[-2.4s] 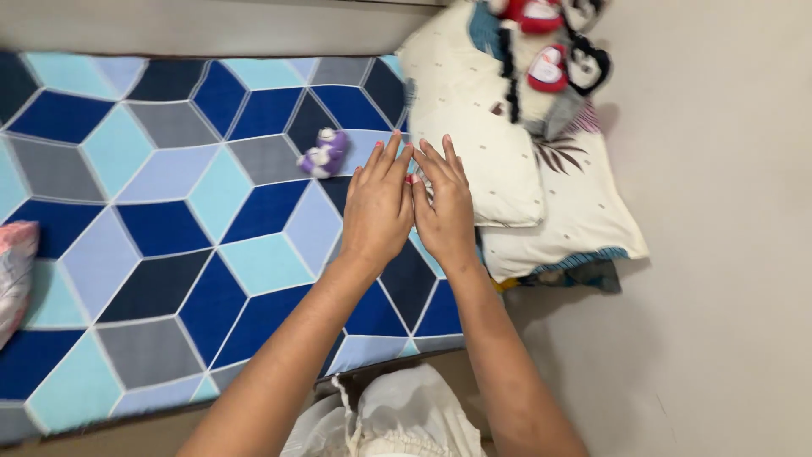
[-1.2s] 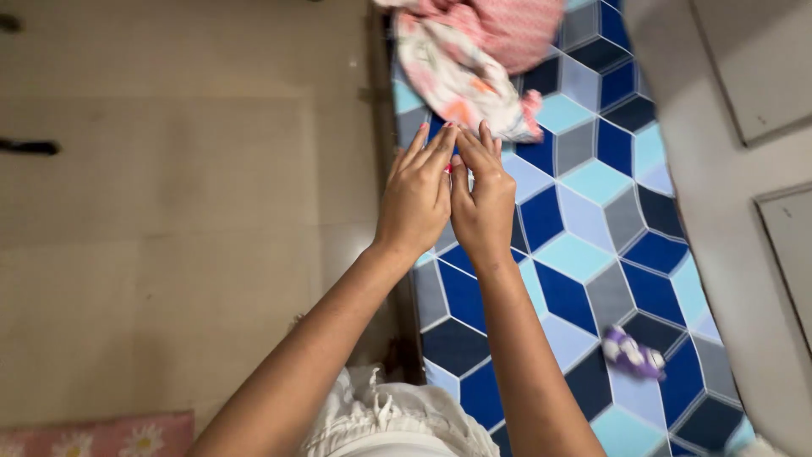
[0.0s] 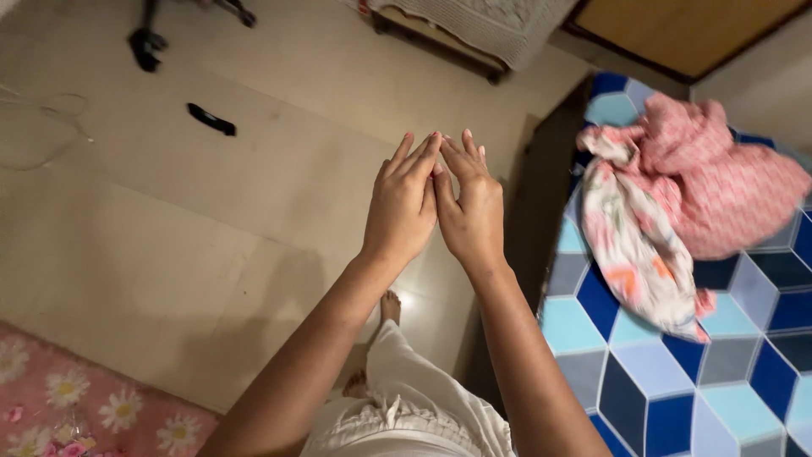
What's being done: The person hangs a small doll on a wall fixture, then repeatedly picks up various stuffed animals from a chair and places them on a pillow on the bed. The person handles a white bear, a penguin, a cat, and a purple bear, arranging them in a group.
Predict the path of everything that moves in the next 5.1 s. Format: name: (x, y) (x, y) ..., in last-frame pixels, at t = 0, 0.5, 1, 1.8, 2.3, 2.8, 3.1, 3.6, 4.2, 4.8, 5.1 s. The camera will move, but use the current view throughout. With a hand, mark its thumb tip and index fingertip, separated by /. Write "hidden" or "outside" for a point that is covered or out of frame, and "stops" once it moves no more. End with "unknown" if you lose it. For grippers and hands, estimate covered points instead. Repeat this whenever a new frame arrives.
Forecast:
left hand: (430, 172)/(436, 134) (377, 34)/outside outside outside outside outside outside outside outside outside outside
right hand: (437, 164)/(436, 136) (381, 22)/outside outside outside outside outside outside outside outside outside outside

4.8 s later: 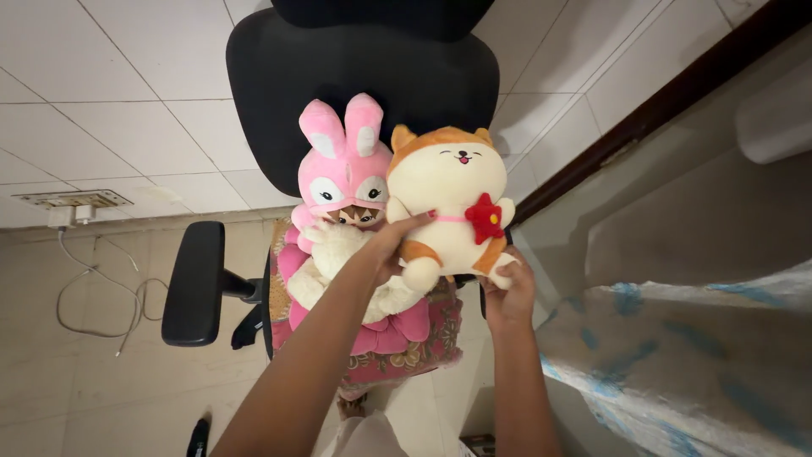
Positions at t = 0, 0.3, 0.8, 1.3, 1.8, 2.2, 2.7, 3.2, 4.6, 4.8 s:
orange and white shiba plush: (449, 201) (371, 186) (104, 286) outside hidden hidden hidden hidden hidden hidden
left hand: (429, 215)/(425, 219) (353, 222)/(355, 204) (35, 400)/(28, 345) outside unknown
right hand: (502, 266)/(499, 253) (454, 246)/(435, 231) (171, 318)/(185, 264) outside unknown

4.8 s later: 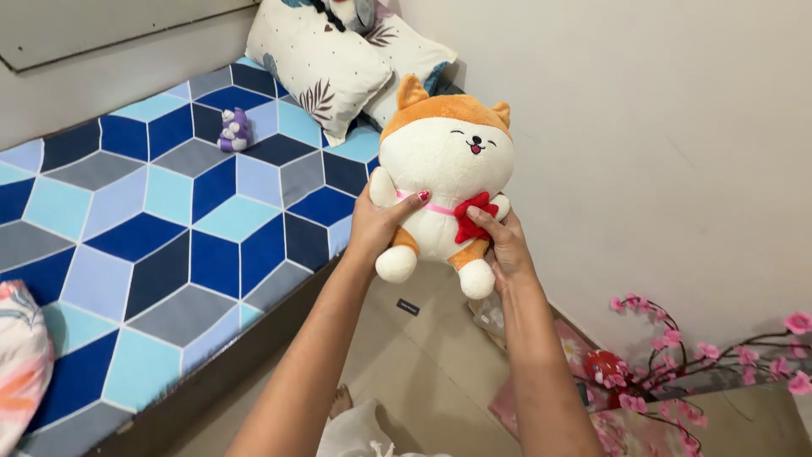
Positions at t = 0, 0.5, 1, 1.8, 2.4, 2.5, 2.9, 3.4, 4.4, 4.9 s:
orange and white shiba plush: (444, 182) (395, 102) (396, 49) (352, 17) outside outside outside outside outside outside
left hand: (428, 194)/(410, 172) (378, 114)/(360, 100) (384, 59)/(362, 54) (351, 35)/(315, 32) (373, 18)/outside (381, 2)/outside outside outside outside outside
right hand: (471, 206)/(475, 190) (418, 126)/(427, 115) (415, 67)/(418, 65) (368, 36)/(373, 25) (383, 24)/(386, 19) (391, 11)/(393, 4) outside outside outside outside

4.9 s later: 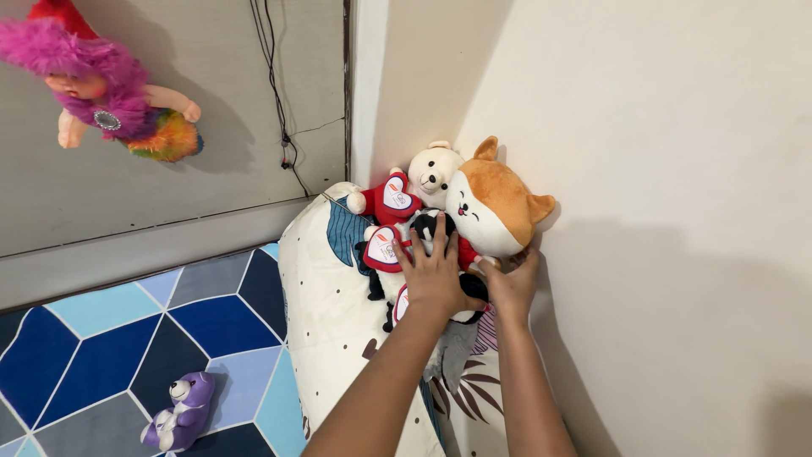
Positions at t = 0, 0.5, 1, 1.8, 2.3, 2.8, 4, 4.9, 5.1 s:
small purple teddy bear: (180, 411) (180, 411) (180, 411) (180, 411) (180, 411) (180, 411) (190, 407) (272, 349) (294, 287)
penguin plush with red heart: (431, 317) (429, 314) (430, 313) (435, 316) (443, 298) (439, 318) (429, 326) stops
left hand: (483, 312)/(450, 230) (470, 285)/(455, 226) (445, 370)/(452, 309) (410, 409)/(373, 346) (431, 418)/(392, 351) (424, 424)/(395, 355) (215, 445)/(197, 408) (263, 407)/(264, 383) (300, 365)/(291, 327)
right hand: (476, 257)/(516, 239) (472, 281)/(500, 265) (451, 337)/(465, 296) (420, 358)/(490, 319) (418, 332)/(481, 314) (416, 341)/(472, 329) (248, 439)/(246, 422) (267, 350)/(308, 308) (304, 286)/(331, 240)

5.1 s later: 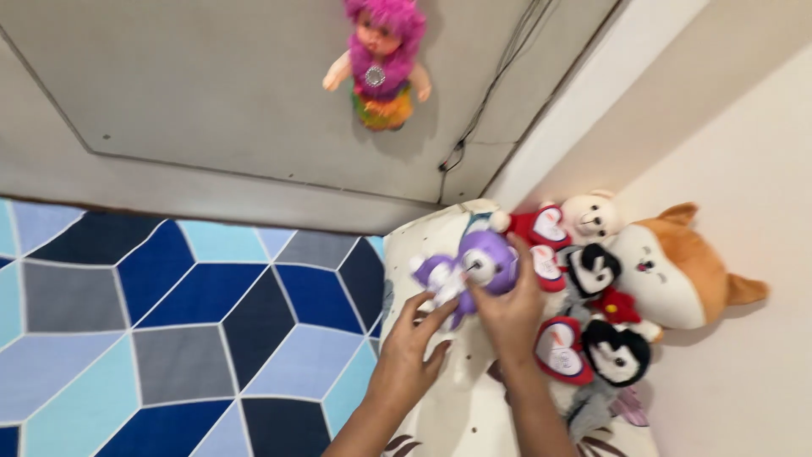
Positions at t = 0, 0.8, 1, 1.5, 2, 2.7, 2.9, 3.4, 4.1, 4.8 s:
small purple teddy bear: (467, 270) (515, 218) (505, 230) (522, 205) (651, 167) (625, 188) (634, 183) (651, 184) stops
penguin plush with red heart: (584, 362) (584, 362) (584, 362) (584, 362) (584, 362) (584, 362) (584, 362) (584, 362) (572, 355) (557, 339)
left hand: (444, 350)/(451, 309) (454, 363)/(461, 345) (450, 369)/(458, 352) (448, 347)/(454, 329) (514, 265)/(524, 242) (530, 273)/(524, 251) (546, 285)/(537, 248) (608, 312)/(613, 267) (597, 412)/(594, 365) (556, 405)/(563, 371)
right hand: (467, 274)/(510, 239) (533, 225)/(537, 187) (532, 236)/(518, 199) (537, 212)/(540, 170) (663, 181)/(690, 130) (643, 199)/(653, 154) (645, 213)/(672, 147) (613, 309)/(631, 264) (589, 409)/(641, 360) (522, 386)/(588, 382)

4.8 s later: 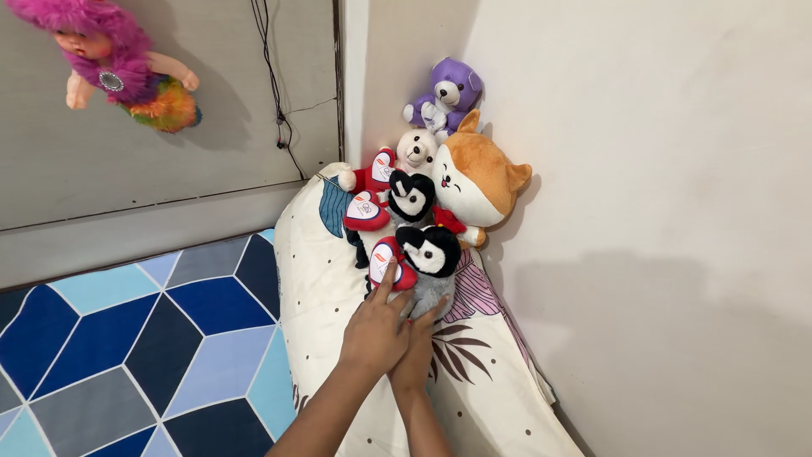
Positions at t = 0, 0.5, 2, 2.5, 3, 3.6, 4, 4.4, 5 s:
left hand: (405, 327)/(410, 295) (409, 328)/(412, 294) (409, 331)/(408, 281) (403, 299)/(399, 235) (409, 296)/(397, 244) (403, 326)/(392, 253) (396, 367)/(405, 317) (378, 414)/(373, 359) outside
right hand: (386, 321)/(445, 296) (387, 321)/(417, 303) (402, 301)/(444, 281) (422, 284)/(462, 235) (423, 285)/(448, 230) (416, 313)/(451, 255) (408, 366)/(415, 317) (394, 412)/(382, 354) outside/(251, 450)

